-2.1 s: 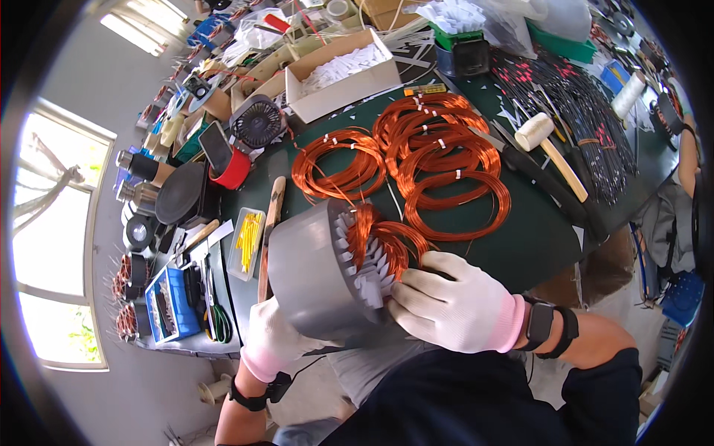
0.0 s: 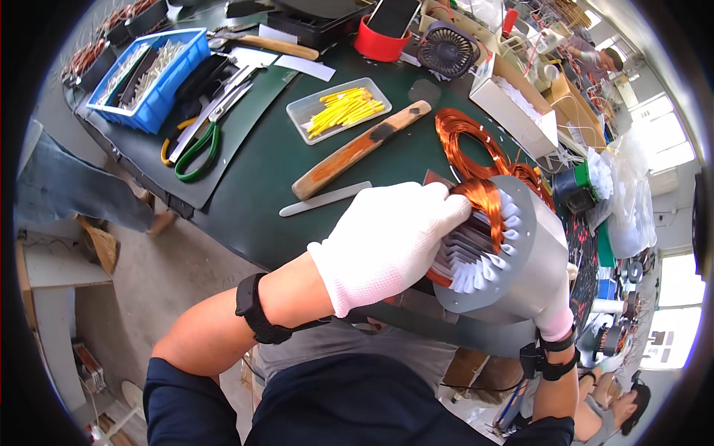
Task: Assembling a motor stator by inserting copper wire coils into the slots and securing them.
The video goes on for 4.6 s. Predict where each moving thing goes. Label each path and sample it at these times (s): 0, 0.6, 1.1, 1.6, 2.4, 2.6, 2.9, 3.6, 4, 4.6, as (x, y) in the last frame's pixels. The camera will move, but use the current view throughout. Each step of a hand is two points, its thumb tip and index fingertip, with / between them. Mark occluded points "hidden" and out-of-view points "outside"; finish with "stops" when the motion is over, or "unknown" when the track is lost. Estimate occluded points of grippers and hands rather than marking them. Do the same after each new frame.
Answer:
grey motor stator with copper coil: (502, 250) (502, 250) (502, 250) (502, 251) (508, 249) (508, 249) (508, 249) (465, 243) (460, 236) (500, 246)
left hand: (431, 225)/(445, 215) (431, 232)/(468, 220) (435, 236)/(459, 215) (434, 239)/(458, 215) (439, 231)/(448, 217) (449, 225)/(450, 208) (455, 218)/(457, 204) (416, 215)/(424, 214) (420, 217)/(428, 211) (447, 225)/(447, 226)
right hand: (515, 282)/(507, 272) (485, 267)/(475, 256) (489, 267)/(479, 255) (496, 262)/(487, 250) (527, 246)/(519, 233) (530, 264)/(521, 252) (530, 267)/(522, 253) (503, 310)/(522, 285) (545, 300)/(551, 293) (543, 299)/(547, 280)

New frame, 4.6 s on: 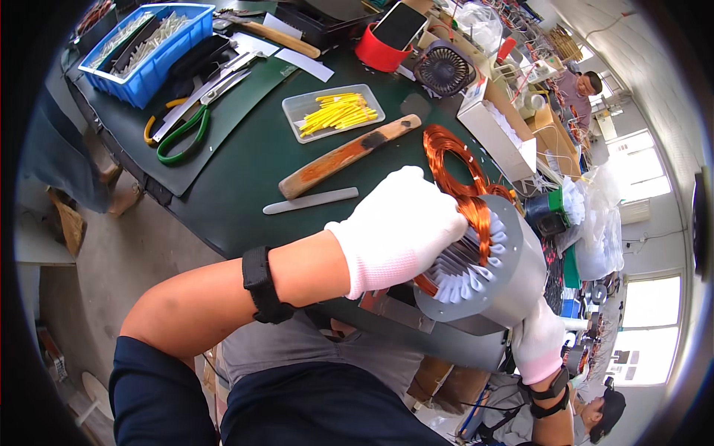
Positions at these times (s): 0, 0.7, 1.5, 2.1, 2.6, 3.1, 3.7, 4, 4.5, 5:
grey motor stator with copper coil: (484, 263) (486, 265) (488, 266) (484, 266) (484, 269) (484, 268) (432, 248) (406, 246) (447, 258) (470, 269)
left hand: (434, 238)/(434, 239) (435, 249)/(435, 241) (443, 229)/(451, 203) (441, 234)/(450, 216) (443, 235)/(455, 216) (443, 234)/(452, 212) (421, 215)/(432, 209) (387, 245)/(391, 234) (431, 177)/(435, 170) (430, 182)/(441, 188)
right hand: (516, 316)/(522, 298) (514, 324)/(515, 310) (522, 330)/(519, 314) (517, 329)/(517, 317) (519, 333)/(518, 316) (514, 331)/(514, 315) (476, 279)/(494, 254) (457, 263)/(477, 250) (504, 247)/(496, 222) (514, 265)/(511, 244)

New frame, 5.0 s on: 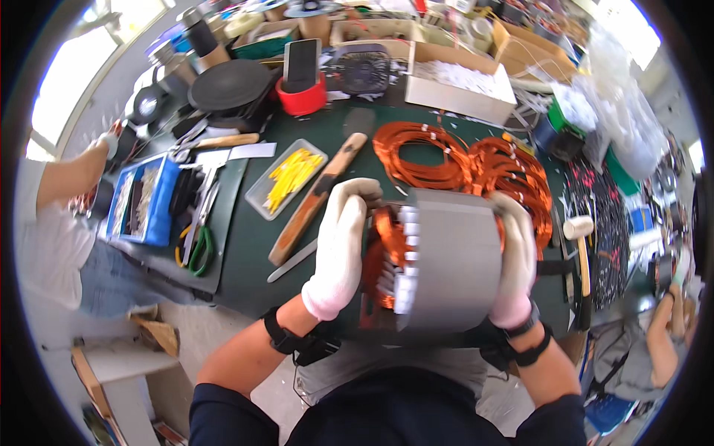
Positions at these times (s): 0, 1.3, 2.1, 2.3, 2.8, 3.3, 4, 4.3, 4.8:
grey motor stator with copper coil: (444, 261) (432, 262) (413, 254) (415, 253) (441, 279) (434, 275) stops
left hand: (356, 205)/(379, 199) (364, 293)/(372, 286) (353, 307)/(370, 290) (360, 309)/(379, 293) (375, 331)/(389, 303) (334, 300)/(341, 277) (321, 276)/(322, 258) (318, 277)/(321, 264) (316, 294)/(303, 275)
right hand: (504, 230)/(490, 208) (447, 326)/(469, 288) (441, 327)/(456, 297) (436, 324)/(451, 298) (443, 335)/(459, 307) (448, 337)/(466, 305) (578, 106)/(587, 111) (586, 108)/(589, 113) (568, 284)/(568, 284)

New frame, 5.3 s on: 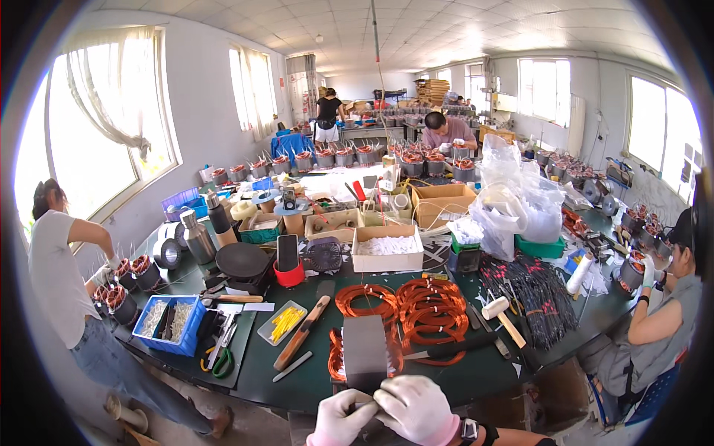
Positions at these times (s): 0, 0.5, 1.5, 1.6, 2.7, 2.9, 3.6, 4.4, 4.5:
white insulation paper strip: (373, 401) (377, 410) (393, 375) (392, 375) (383, 375) (390, 377) hidden hidden hidden
left hand: (370, 404)/(371, 403) (371, 413)/(372, 404) (328, 386)/(322, 373) (328, 386)/(323, 373) (330, 383)/(334, 374) (333, 383)/(337, 378) (334, 384)/(337, 371) (332, 360)/(330, 346) (344, 365)/(345, 348)
right hand: (382, 413)/(380, 393) (386, 418)/(382, 402) (393, 379)/(388, 377) (393, 379)/(388, 377) (391, 381)/(388, 378) (398, 381)/(395, 378) (414, 379)/(412, 378) (388, 355)/(397, 336) (383, 352)/(393, 337)

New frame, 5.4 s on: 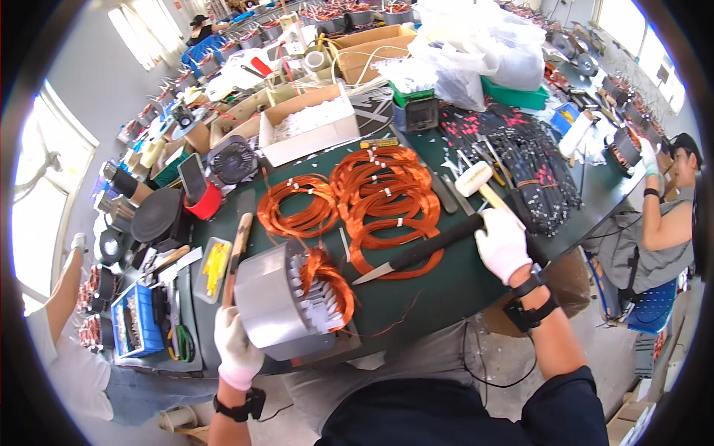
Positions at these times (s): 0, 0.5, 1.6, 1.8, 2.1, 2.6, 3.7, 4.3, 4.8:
grey motor stator with copper coil: (284, 299) (293, 293) (302, 281) (281, 301) (283, 300) (283, 300) (283, 300) (303, 289) (316, 286)
flat metal slot tool: (466, 205) (392, 260) (325, 289) (371, 275) (342, 149) (427, 207) hidden hidden hidden
left hand: (259, 327)/(256, 313) (271, 331)/(264, 307) (251, 345)/(252, 324) (248, 357)/(248, 339) (250, 353)/(245, 338) (246, 340)/(242, 325) (248, 337)/(244, 325) (286, 292)/(281, 277) (287, 297)/(288, 268)
right hand: (482, 230)/(485, 217) (441, 281)/(415, 259) (348, 304)/(330, 293) (428, 282)/(398, 275) (393, 155)/(365, 147) (460, 226)/(454, 212) (536, 181)/(538, 167) (451, 254)/(455, 251) (414, 256)/(406, 251)

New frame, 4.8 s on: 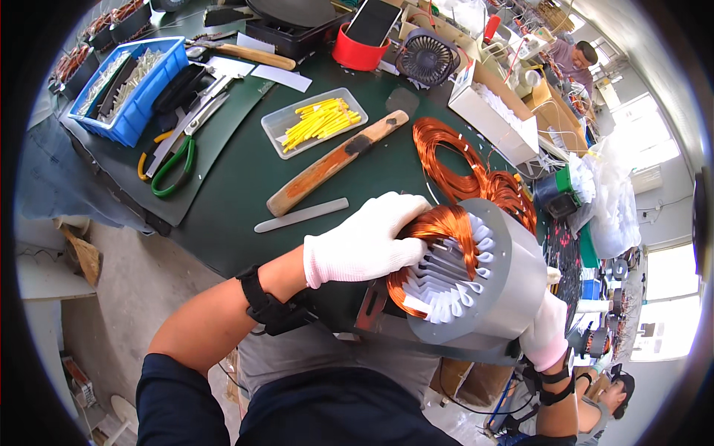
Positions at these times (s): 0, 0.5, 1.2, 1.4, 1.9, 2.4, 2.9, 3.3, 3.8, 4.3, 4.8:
grey motor stator with copper coil: (475, 273) (478, 277) (481, 281) (478, 280) (411, 264) (368, 249) (468, 275) stops
flat metal slot tool: hidden hidden hidden hidden (480, 291) (481, 293) (482, 287) (487, 296) (484, 310) (492, 303) (492, 294)
left hand: (418, 249)/(427, 215) (420, 251)/(428, 221) (422, 257)/(436, 227) (420, 254)/(431, 226) (374, 234)/(383, 211) (351, 224)/(371, 216) (453, 383)/(470, 372) (452, 329)/(458, 303) (450, 327)/(462, 297) (449, 328)/(460, 298) (454, 324)/(464, 294)
right hand: (521, 304)/(520, 296) (507, 317)/(502, 296) (507, 322)/(508, 300) (517, 316)/(515, 297) (484, 303)/(508, 303) (495, 308)/(510, 309) (495, 303)/(509, 304) (499, 316)/(511, 316) (499, 327)/(522, 329) (514, 323)/(521, 327) (509, 308)/(515, 313)

